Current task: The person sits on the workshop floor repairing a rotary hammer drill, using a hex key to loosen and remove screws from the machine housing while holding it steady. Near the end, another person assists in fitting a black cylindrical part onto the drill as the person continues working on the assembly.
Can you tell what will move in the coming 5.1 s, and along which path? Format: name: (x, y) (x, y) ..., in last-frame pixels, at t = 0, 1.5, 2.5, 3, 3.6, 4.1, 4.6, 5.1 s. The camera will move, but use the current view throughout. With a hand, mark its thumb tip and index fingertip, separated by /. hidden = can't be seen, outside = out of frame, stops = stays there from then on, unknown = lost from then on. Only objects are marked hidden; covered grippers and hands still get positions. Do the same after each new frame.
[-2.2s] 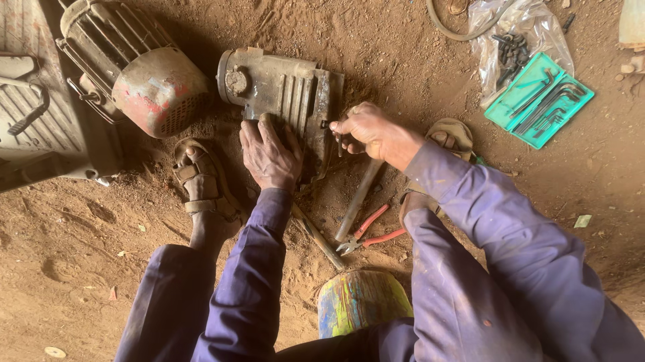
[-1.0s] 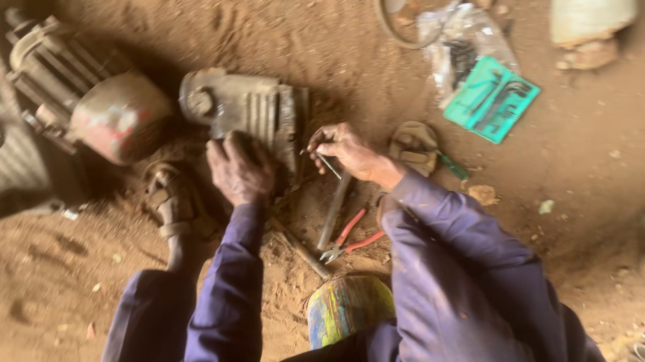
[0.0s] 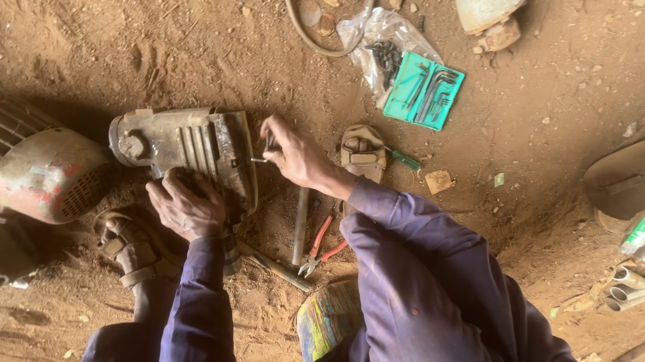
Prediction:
L-shaped metal hex key: (267, 147) (254, 136) stops
left hand: (192, 169)/(165, 169) (203, 173)/(180, 169) (202, 168)/(172, 162) (202, 170)/(176, 165) stops
right hand: (266, 148)/(264, 135) (255, 138)/(247, 120) (253, 140)/(243, 122) (261, 138)/(239, 122) (255, 134)/(244, 119) (256, 134)/(247, 119) (253, 134)/(244, 115) (259, 139)/(253, 122)

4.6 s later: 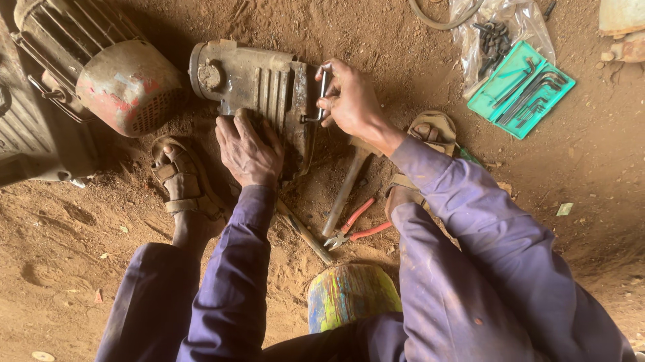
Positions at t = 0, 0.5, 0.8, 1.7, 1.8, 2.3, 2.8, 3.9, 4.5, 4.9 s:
L-shaped metal hex key: (322, 96) (324, 96) (327, 98) (322, 90) (326, 92) hidden hidden (328, 127) (325, 114) (322, 109)
left hand: (262, 122)/(238, 110) (263, 122)/(239, 112) (266, 120)/(240, 106) (323, 121)/(280, 95) (324, 120)/(280, 93) (323, 117)/(280, 88) (297, 125)/(276, 93) (289, 132)/(275, 96) stops
right hand: (323, 95)/(319, 72) (327, 102)/(327, 82) (326, 96)/(336, 88) (322, 105)/(356, 81) (327, 101)/(360, 84) (316, 91)/(348, 88) (307, 126)/(332, 135) (344, 146)/(341, 144) (344, 90)/(339, 94) (330, 80)/(340, 91)

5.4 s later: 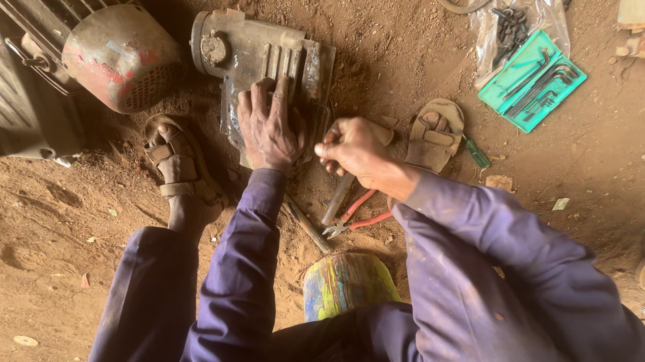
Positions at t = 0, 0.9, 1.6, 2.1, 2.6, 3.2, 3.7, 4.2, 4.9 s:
L-shaped metal hex key: (326, 136) (336, 99) (335, 128) (334, 116) (333, 107) (354, 65) (337, 94) (336, 77) (340, 71)
right hand: (325, 148)/(328, 146) (354, 71)/(350, 86) (327, 135)/(332, 137) (343, 142)/(350, 135) (351, 135)/(348, 133) (348, 68)/(351, 71) (334, 85)/(339, 80) (336, 86)/(342, 83) (335, 78)/(340, 74)

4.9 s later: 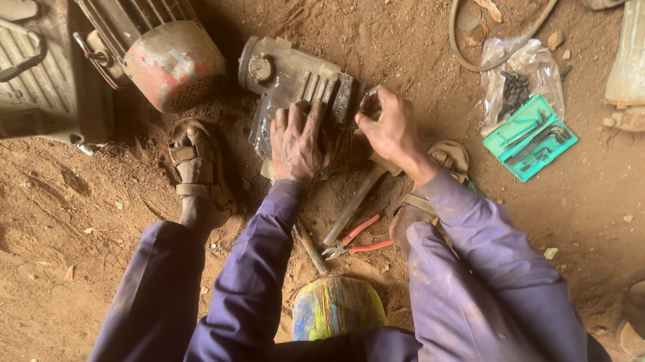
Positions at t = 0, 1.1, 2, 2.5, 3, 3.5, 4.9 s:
grey rotary hammer drill body: (296, 111) (302, 100) (306, 106) (303, 105) (304, 101) stops
L-shaped metal hex key: (363, 107) hidden hidden hidden (379, 83) hidden hidden
left hand: (320, 134)/(314, 99) (339, 137)/(322, 89) (334, 135)/(324, 94) (334, 136)/(323, 93) (334, 126)/(323, 93) stops
right hand: (358, 112)/(363, 109) (370, 108)/(371, 102) (359, 150)/(353, 146) (372, 100)/(373, 101) (376, 85)/(382, 88) (369, 122)/(371, 125) (363, 113)/(365, 122)

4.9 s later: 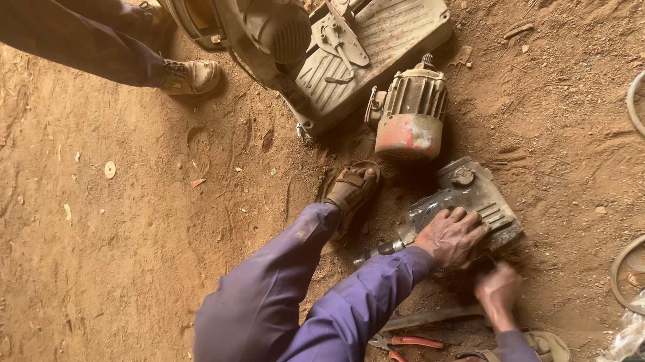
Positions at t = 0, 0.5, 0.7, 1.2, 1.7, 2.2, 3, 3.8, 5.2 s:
grey rotary hammer drill body: (464, 218) (466, 209) (457, 204) (460, 216) (461, 219) (463, 220) (462, 219) (462, 220) (460, 224)
L-shaped metal hex key: hidden hidden hidden hidden hidden (524, 251) hidden (509, 278) (478, 278)
left hand: (474, 251)/(482, 227) (474, 250)/(494, 222) (479, 235)/(496, 219) (469, 254)/(483, 225) (469, 254)/(480, 228) (470, 257)/(482, 226) (470, 253)/(480, 225) (468, 259)/(480, 225) (302, 90)/(260, 52)
right hand: (492, 262)/(490, 269) (486, 232)/(489, 238) unknown

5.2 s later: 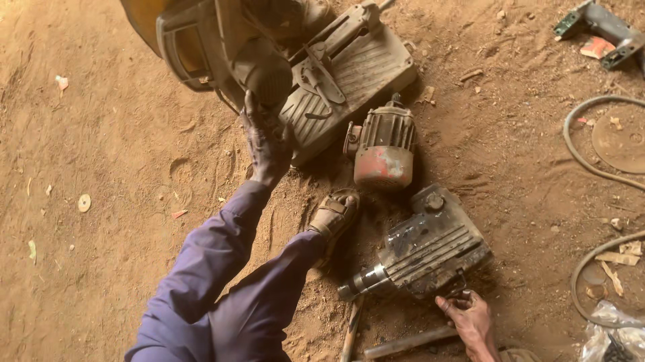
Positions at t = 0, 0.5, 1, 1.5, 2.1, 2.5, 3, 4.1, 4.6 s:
L-shaped metal hex key: (456, 297) (456, 295) (462, 308) (516, 316) (619, 330) (531, 311) (451, 294) (440, 282) (445, 275)
left hand: (287, 125)/(248, 93) (269, 112)/(238, 83) (259, 139)/(253, 135) (302, 163)/(304, 153) (310, 176)/(309, 162) (366, 213)/(371, 201) (434, 301)/(438, 292) (439, 264)/(436, 264) (443, 267)/(441, 261)
right hand: (436, 297)/(447, 297) (438, 292)/(443, 287) (457, 303)/(460, 304) (459, 286)/(455, 293) (594, 307)/(597, 312) (506, 286)/(510, 293) (447, 301)/(447, 294) (435, 284)/(432, 279) (446, 290)/(438, 292)

